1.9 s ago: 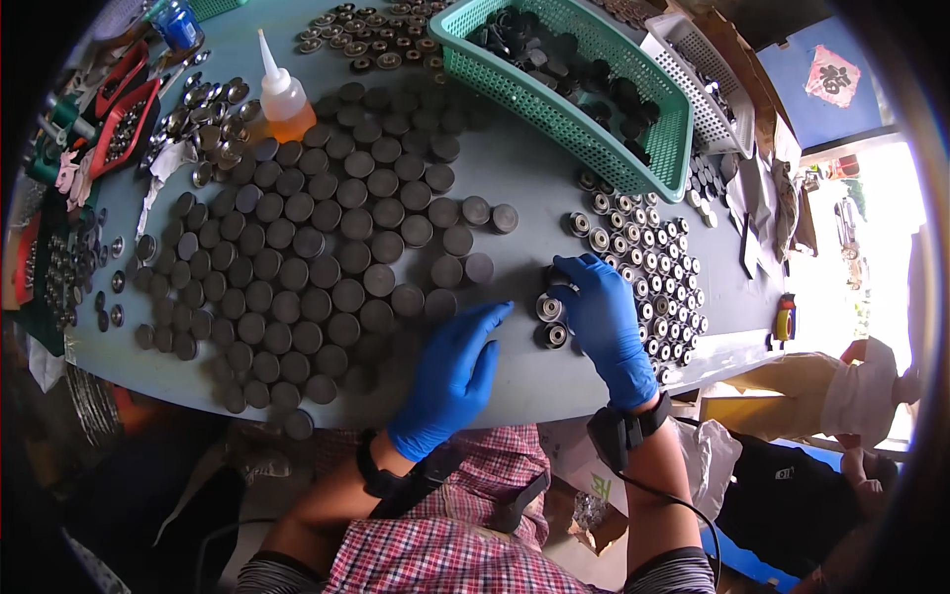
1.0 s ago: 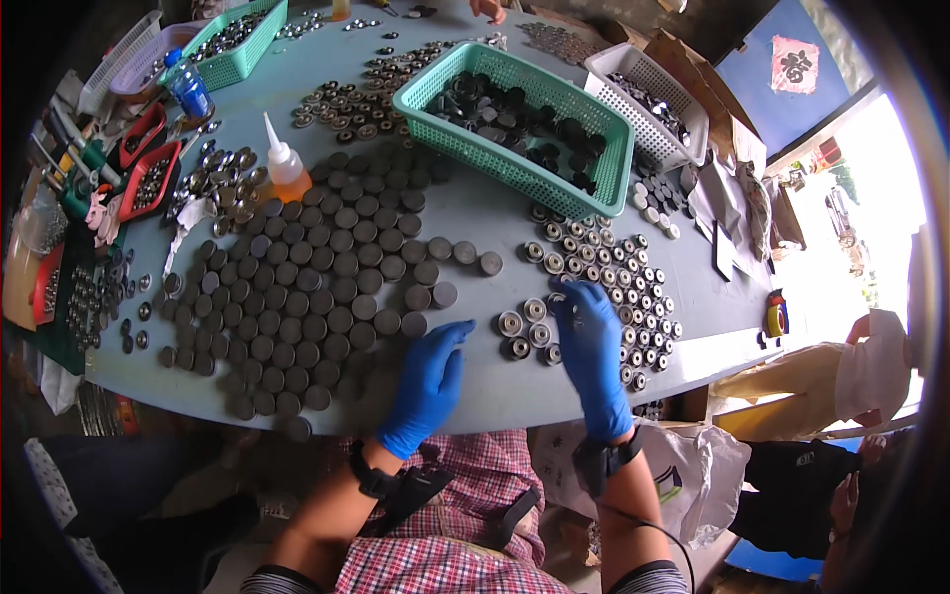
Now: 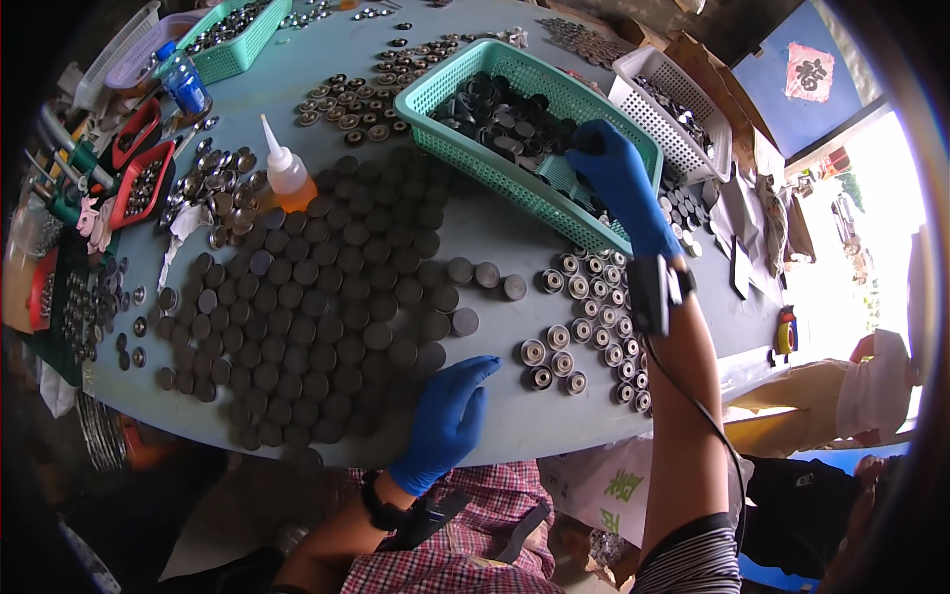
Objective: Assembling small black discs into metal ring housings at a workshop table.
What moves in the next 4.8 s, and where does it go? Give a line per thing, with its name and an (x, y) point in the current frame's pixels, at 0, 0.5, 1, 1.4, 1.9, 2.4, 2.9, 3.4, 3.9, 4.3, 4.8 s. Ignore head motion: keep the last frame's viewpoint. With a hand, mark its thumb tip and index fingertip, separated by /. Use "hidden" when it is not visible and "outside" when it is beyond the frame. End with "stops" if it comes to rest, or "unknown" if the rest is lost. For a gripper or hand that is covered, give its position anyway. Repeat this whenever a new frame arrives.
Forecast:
handful of black discs: (588, 143) (467, 398) (480, 415) (466, 417) (481, 414) (477, 409) (473, 405) (476, 441) (476, 425) stops
metal ring housing: (531, 352) (531, 352) (531, 352) (531, 352) (531, 352) (531, 352) (531, 352) (531, 352) (525, 349) (530, 351) (508, 337)
left hand: (474, 394)/(489, 366) (432, 382)/(467, 365) (455, 401)/(476, 385) (451, 393)/(468, 378) (475, 390)/(501, 393) (478, 396)/(499, 399) (455, 376)/(486, 380) (470, 405)/(503, 434) (468, 402)/(499, 399) stops
right hand: (563, 157)/(564, 146) (454, 407)/(460, 367) (492, 412)/(480, 376) (524, 406)/(522, 395) (414, 343)/(399, 332) (118, 297)/(122, 284) (496, 367)/(484, 342) (525, 390)/(530, 354) (534, 361)/(524, 337) (533, 363)/(528, 337) (513, 349)/(504, 326)

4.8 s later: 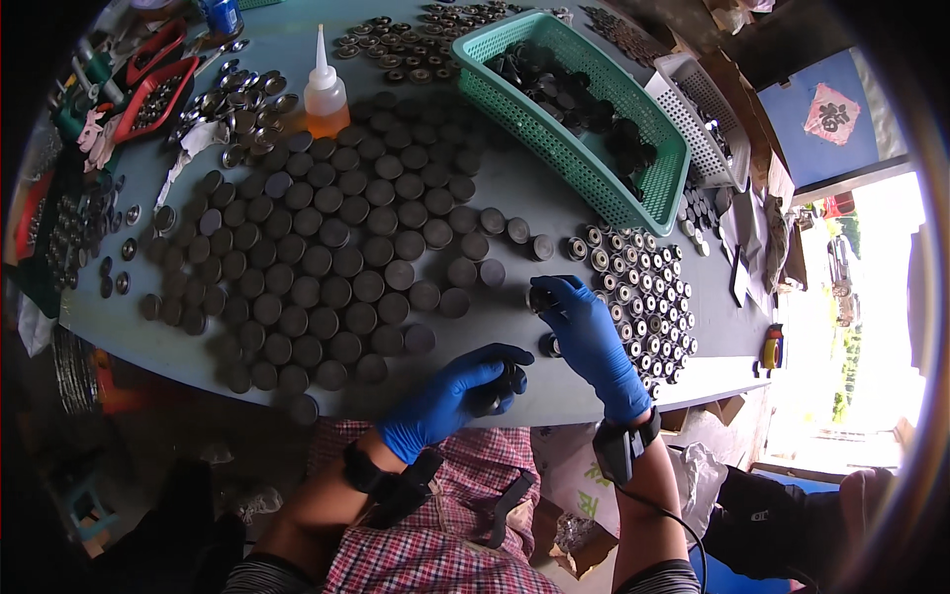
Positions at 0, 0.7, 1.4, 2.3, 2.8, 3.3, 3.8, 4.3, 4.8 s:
handful of black discs: (500, 386) (501, 388) (498, 387) (500, 386) (489, 366) (490, 362) (498, 361) (501, 364) (508, 372)
metal ring housing: (540, 298) (527, 365) (524, 364) (529, 315) (518, 290) stops
metal ring housing: (577, 331) (577, 331) (577, 331) (577, 331) (577, 331) (577, 331) (575, 330) (556, 296) (542, 285)
left hand: (497, 365)/(523, 359) (520, 377)/(524, 347) (520, 375)/(519, 355) (504, 355)/(514, 342) (488, 349)/(495, 322) (490, 350)/(502, 329) (502, 355)/(515, 334) (506, 359)/(521, 339) (499, 350)/(522, 334)
right hand: (542, 313)/(537, 288) (527, 385)/(526, 351) (531, 381)/(530, 346) (526, 330)/(530, 299) (485, 417)/(500, 381) (584, 356)/(585, 327) (586, 315)/(586, 294) (557, 306)/(562, 280) (539, 300)/(545, 270)

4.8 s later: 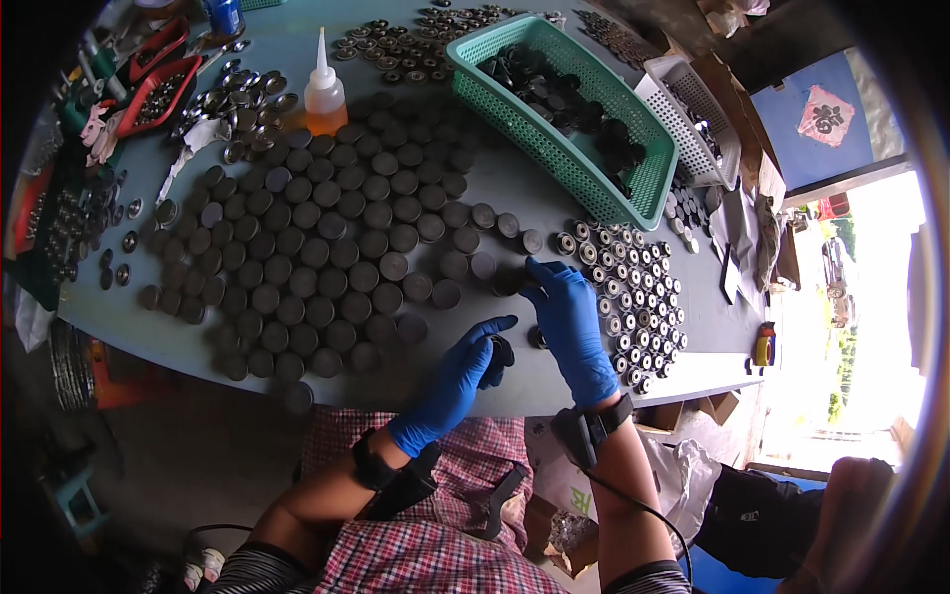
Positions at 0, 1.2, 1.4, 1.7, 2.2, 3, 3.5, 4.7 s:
handful of black discs: (494, 361) (482, 365) (482, 365) (484, 364) (471, 363) hidden hidden hidden
metal ring housing: (539, 337) (543, 335) (541, 334) (537, 335) (520, 332) (484, 325) stops
left hand: (485, 339)/(508, 324) (479, 331)/(500, 314) (479, 332)/(502, 316) (482, 336)/(504, 316) (480, 341)/(474, 288) (495, 366)/(511, 329) (499, 362)/(518, 330) (167, 299)/(182, 265)
right hand: (524, 293)/(529, 264) (548, 347)/(558, 325) (540, 341)/(548, 323) (536, 340)/(541, 321) (474, 384)/(482, 362) (567, 364)/(577, 343) (568, 348)/(578, 333) (555, 317)/(555, 294)

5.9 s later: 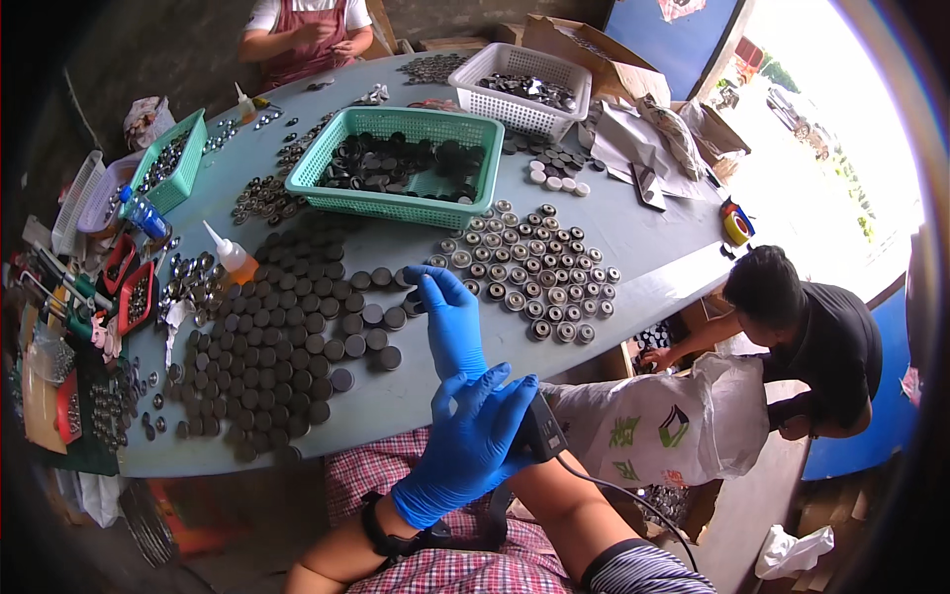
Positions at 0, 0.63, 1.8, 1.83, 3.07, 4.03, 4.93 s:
left hand: (536, 453)/(525, 383) (555, 438)/(542, 362) (466, 304)/(479, 289) (462, 303)/(476, 290) (387, 335)/(393, 309) (422, 377)/(435, 359) (425, 389)/(438, 374)
right hand: (420, 277)/(408, 268) (398, 384)/(394, 364) (427, 481)/(420, 444) (427, 481)/(420, 444) (459, 392)/(466, 374) (514, 358)/(519, 350) (544, 344)/(543, 326)

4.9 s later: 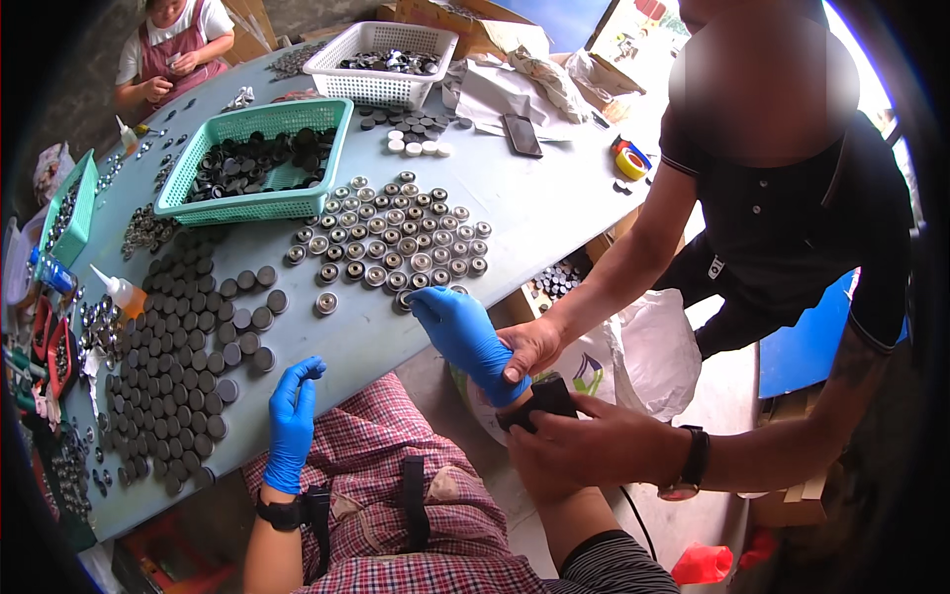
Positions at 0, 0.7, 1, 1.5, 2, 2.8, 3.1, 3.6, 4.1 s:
right hand: (416, 314)/(413, 295) (522, 423)/(503, 426) (514, 418)/(492, 418) (502, 419)/(491, 417) (486, 435)/(495, 433) (348, 348)/(335, 356) (350, 364)/(341, 364) (351, 357)/(341, 360) (345, 313)/(340, 296)

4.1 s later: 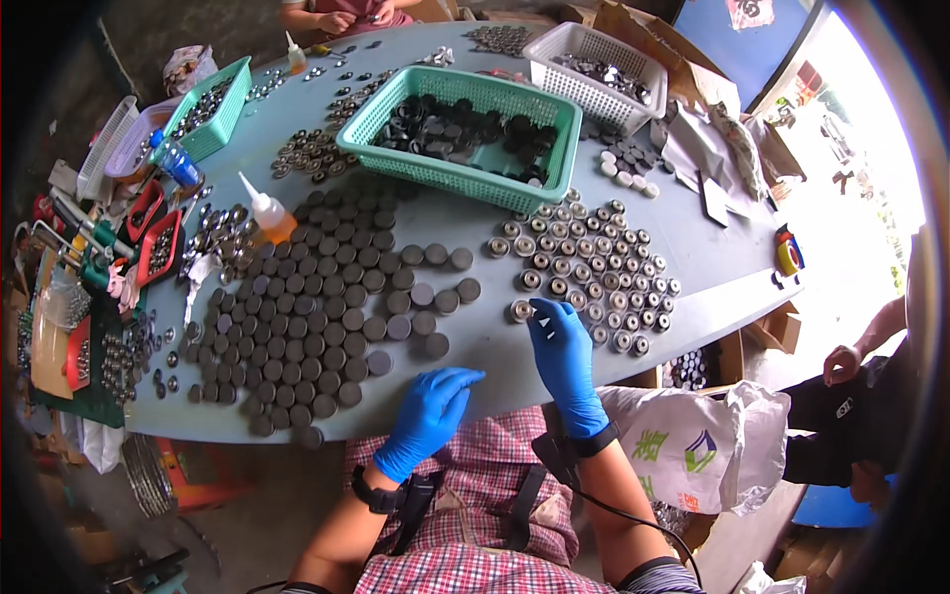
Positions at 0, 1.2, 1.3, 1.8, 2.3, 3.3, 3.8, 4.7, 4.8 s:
left hand: (462, 390)/(478, 376) (579, 445)/(557, 402) (573, 448)/(553, 402) (462, 404)/(468, 382) (446, 365)/(465, 358) (471, 331)/(479, 315) (453, 349)/(467, 333) (421, 270)/(450, 237) (460, 298)/(498, 268)
right hand: (532, 323)/(534, 304) (409, 392)/(417, 388) (410, 405)/(416, 399) (494, 379)/(498, 378) (472, 400)/(471, 393) (416, 447)/(406, 434) (396, 445)/(391, 433) (414, 402)/(385, 401) (409, 402)/(380, 409)

